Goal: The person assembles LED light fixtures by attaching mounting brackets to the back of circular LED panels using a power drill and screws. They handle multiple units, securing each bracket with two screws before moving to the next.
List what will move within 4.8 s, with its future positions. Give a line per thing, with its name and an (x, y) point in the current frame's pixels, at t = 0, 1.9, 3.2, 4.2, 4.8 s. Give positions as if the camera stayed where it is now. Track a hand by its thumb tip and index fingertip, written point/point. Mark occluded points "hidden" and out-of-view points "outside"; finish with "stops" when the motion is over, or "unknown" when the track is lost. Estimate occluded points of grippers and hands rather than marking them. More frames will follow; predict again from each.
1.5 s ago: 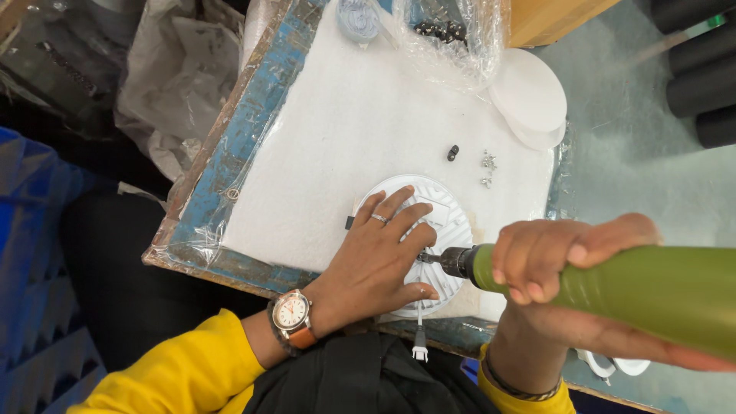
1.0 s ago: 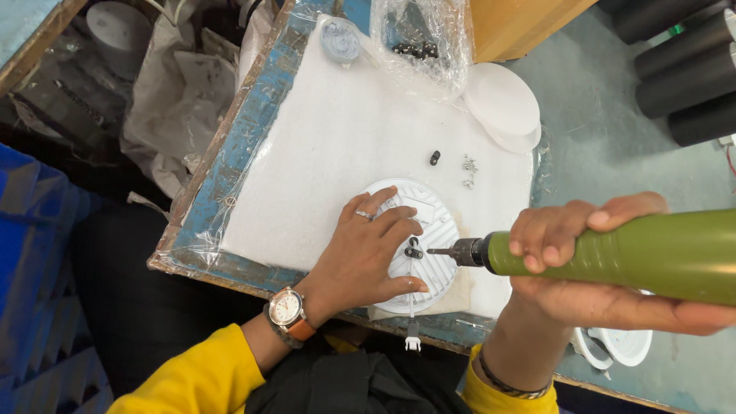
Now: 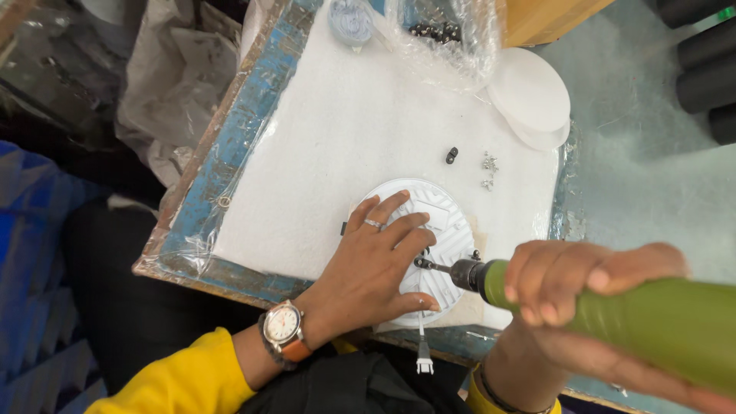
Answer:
green electric screwdriver: (609, 310) hidden outside stops
round white LED fixture housing: (411, 251) (584, 290) (390, 235) (485, 279) (463, 268)
round white diffuser cover: (528, 90) (528, 90) (589, 408) (453, 296) (444, 289)
right hand: outside/(610, 289) (614, 284)/(626, 283) (569, 338)/(573, 318) (457, 300)/(484, 297) (449, 290)/(457, 280)

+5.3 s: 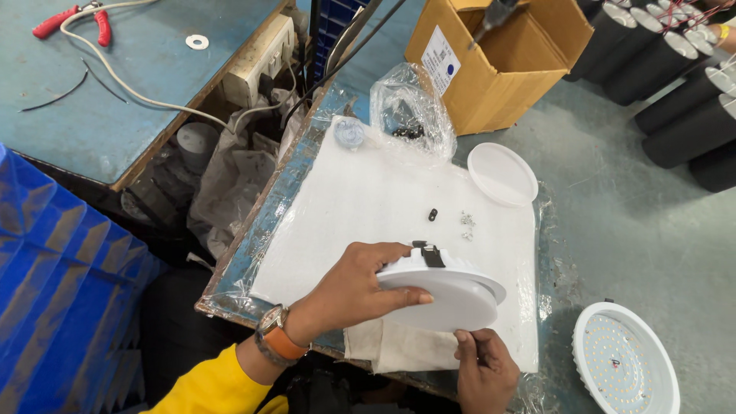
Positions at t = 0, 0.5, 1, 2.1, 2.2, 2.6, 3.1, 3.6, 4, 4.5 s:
round white LED fixture housing: (440, 279) (424, 270) (379, 313) (381, 323) (378, 316) (377, 317) (375, 315) (376, 314) (377, 310) (380, 297)
round white diffuser cover: (442, 301) (425, 274) (389, 318) (393, 328) (389, 320) (386, 322) (384, 321) (386, 319) (388, 315) (389, 307)
clear plastic bag: (412, 113) (412, 113) (414, 111) (410, 132) (404, 147) (391, 182) (380, 177) (391, 156) (434, 113) (433, 77)
bunch of small black clips: (408, 133) (408, 133) (408, 133) (424, 162) (418, 166) (402, 189) (401, 201) (394, 203) (401, 201) (401, 201)
left hand: (428, 303)/(420, 266) (412, 263)/(404, 242) (359, 288)/(370, 268) (364, 298)/(378, 279) (364, 298)/(379, 279) (361, 296)/(375, 287) (360, 298)/(374, 288) (362, 297)/(377, 286) (367, 299)/(377, 291) (366, 303)/(377, 297)
right hand: (461, 331)/(463, 330) (463, 301)/(474, 296) (459, 75)/(448, 72) (434, 94)/(440, 96) (419, 114)/(423, 112) (392, 149)/(409, 143) (382, 156)/(394, 161) (400, 138)/(409, 143) (471, 70)/(488, 76) (464, 74)/(454, 65)

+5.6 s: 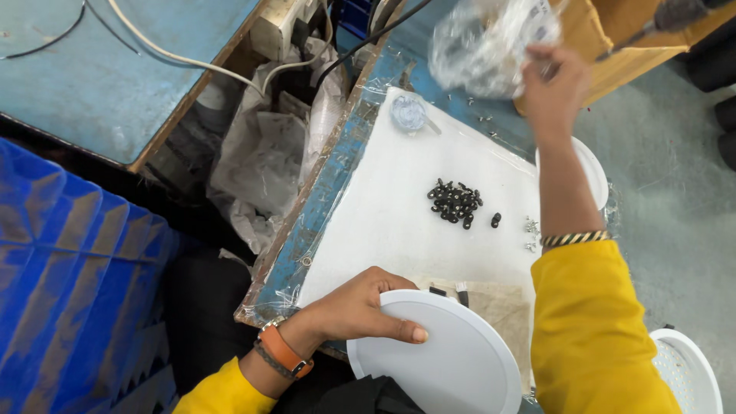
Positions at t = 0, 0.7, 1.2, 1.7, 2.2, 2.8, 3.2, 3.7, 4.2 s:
round white LED fixture housing: (435, 354) (435, 360) (411, 354) (394, 292) (388, 282) (381, 272) (389, 279) (375, 277) (382, 282)
round white diffuser cover: (435, 356) (435, 362) (399, 364) (394, 295) (388, 285) (381, 274) (388, 281) (375, 279) (382, 284)
clear plastic bag: (489, 44) (496, 62) (405, 217) (411, 212) stops
left hand: (420, 338)/(423, 320) (425, 339)/(433, 317) (383, 364)/(385, 340) (379, 303)/(398, 281) (381, 282)/(391, 287) (379, 282)/(390, 275) (379, 294)/(397, 277) (375, 288)/(386, 283) (382, 295)/(397, 283)
right hand: (523, 68)/(526, 52) (530, 43)/(533, 31) (378, 153)/(374, 153) (483, 123)/(495, 82) (434, 111)/(439, 66) (430, 98)/(427, 87) (463, 123)/(443, 105) (460, 122)/(450, 92) (483, 137)/(456, 119)

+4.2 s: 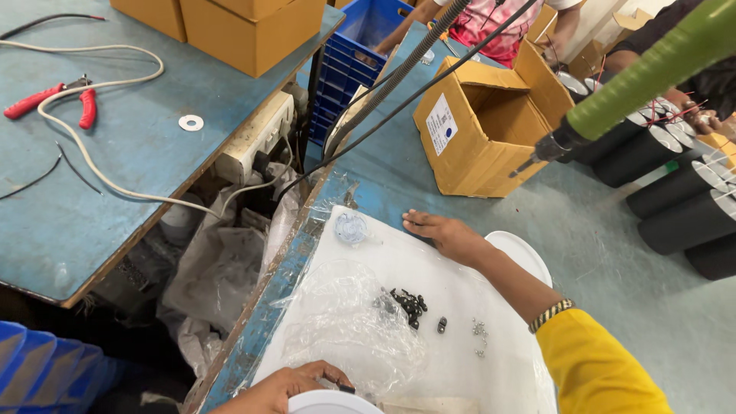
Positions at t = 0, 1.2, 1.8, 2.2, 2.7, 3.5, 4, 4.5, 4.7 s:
round white LED fixture housing: (333, 405) outside outside outside outside outside outside outside outside
round white diffuser cover: (333, 407) outside outside outside outside outside outside hidden hidden
clear plastic bag: (354, 328) (354, 328) (350, 317) (367, 311) (431, 209) hidden hidden (448, 237) (448, 237)
left hand: outside/(351, 404) outside/(367, 381) outside outside outside outside outside outside outside
right hand: (431, 238)/(404, 224) (442, 300)/(443, 291) (368, 333)/(358, 324) (408, 269)/(387, 253) (438, 201)/(445, 162) outside outside outside outside

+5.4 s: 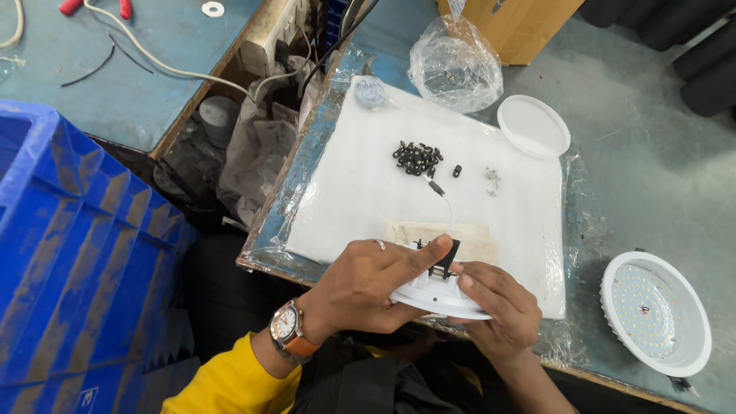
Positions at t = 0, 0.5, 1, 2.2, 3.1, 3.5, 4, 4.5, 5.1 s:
round white LED fixture housing: (437, 283) (436, 282) (442, 287) (453, 287) (465, 274) (468, 278) (465, 280) (469, 281) (471, 271)
small silver screw: hidden hidden hidden hidden hidden (496, 178) (494, 296) stops
left hand: (432, 309)/(446, 230) (436, 308)/(449, 232) (440, 317)/(459, 246) (436, 306)/(469, 255) (469, 300)/(500, 236) (477, 307)/(506, 241) (470, 306)/(506, 241) (477, 303)/(513, 235) (487, 300)/(511, 234)
right hand: (440, 311)/(459, 273) (445, 298)/(460, 271) (469, 291)/(467, 279) (494, 286)/(488, 242) (492, 199)/(488, 195) (507, 183)/(504, 178) (509, 294)/(506, 285) (520, 298)/(512, 287) outside

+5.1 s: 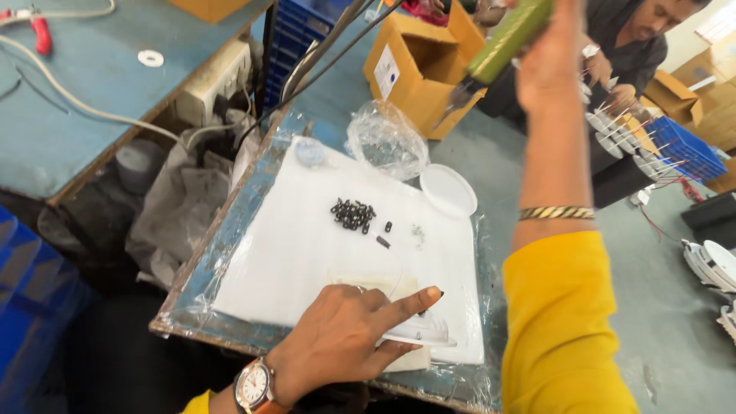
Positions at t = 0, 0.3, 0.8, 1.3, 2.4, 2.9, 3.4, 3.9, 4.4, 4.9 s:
green electric screwdriver: (506, 44) (547, 71) (586, 179) hidden hidden hidden hidden (582, 324) (595, 362) (545, 161)
round white LED fixture housing: (403, 324) (398, 326) (406, 336) (403, 337) (408, 320) (408, 320) (411, 334) (411, 334) (390, 324) (361, 277)
small silver screw: (426, 350) (425, 350) (423, 351) (431, 354) hidden hidden hidden (437, 340) (436, 331) hidden
left hand: (417, 352)/(435, 288) (415, 352)/(433, 287) (405, 364)/(439, 301) (413, 364)/(448, 302) (434, 346)/(444, 269) (436, 345)/(444, 270) (422, 354)/(454, 289) (423, 355)/(456, 290) (430, 342)/(454, 272) (358, 285)/(341, 234)
right hand: outside (663, 4)/(580, 2) (459, 351)/(465, 337) (444, 358)/(447, 348) unknown

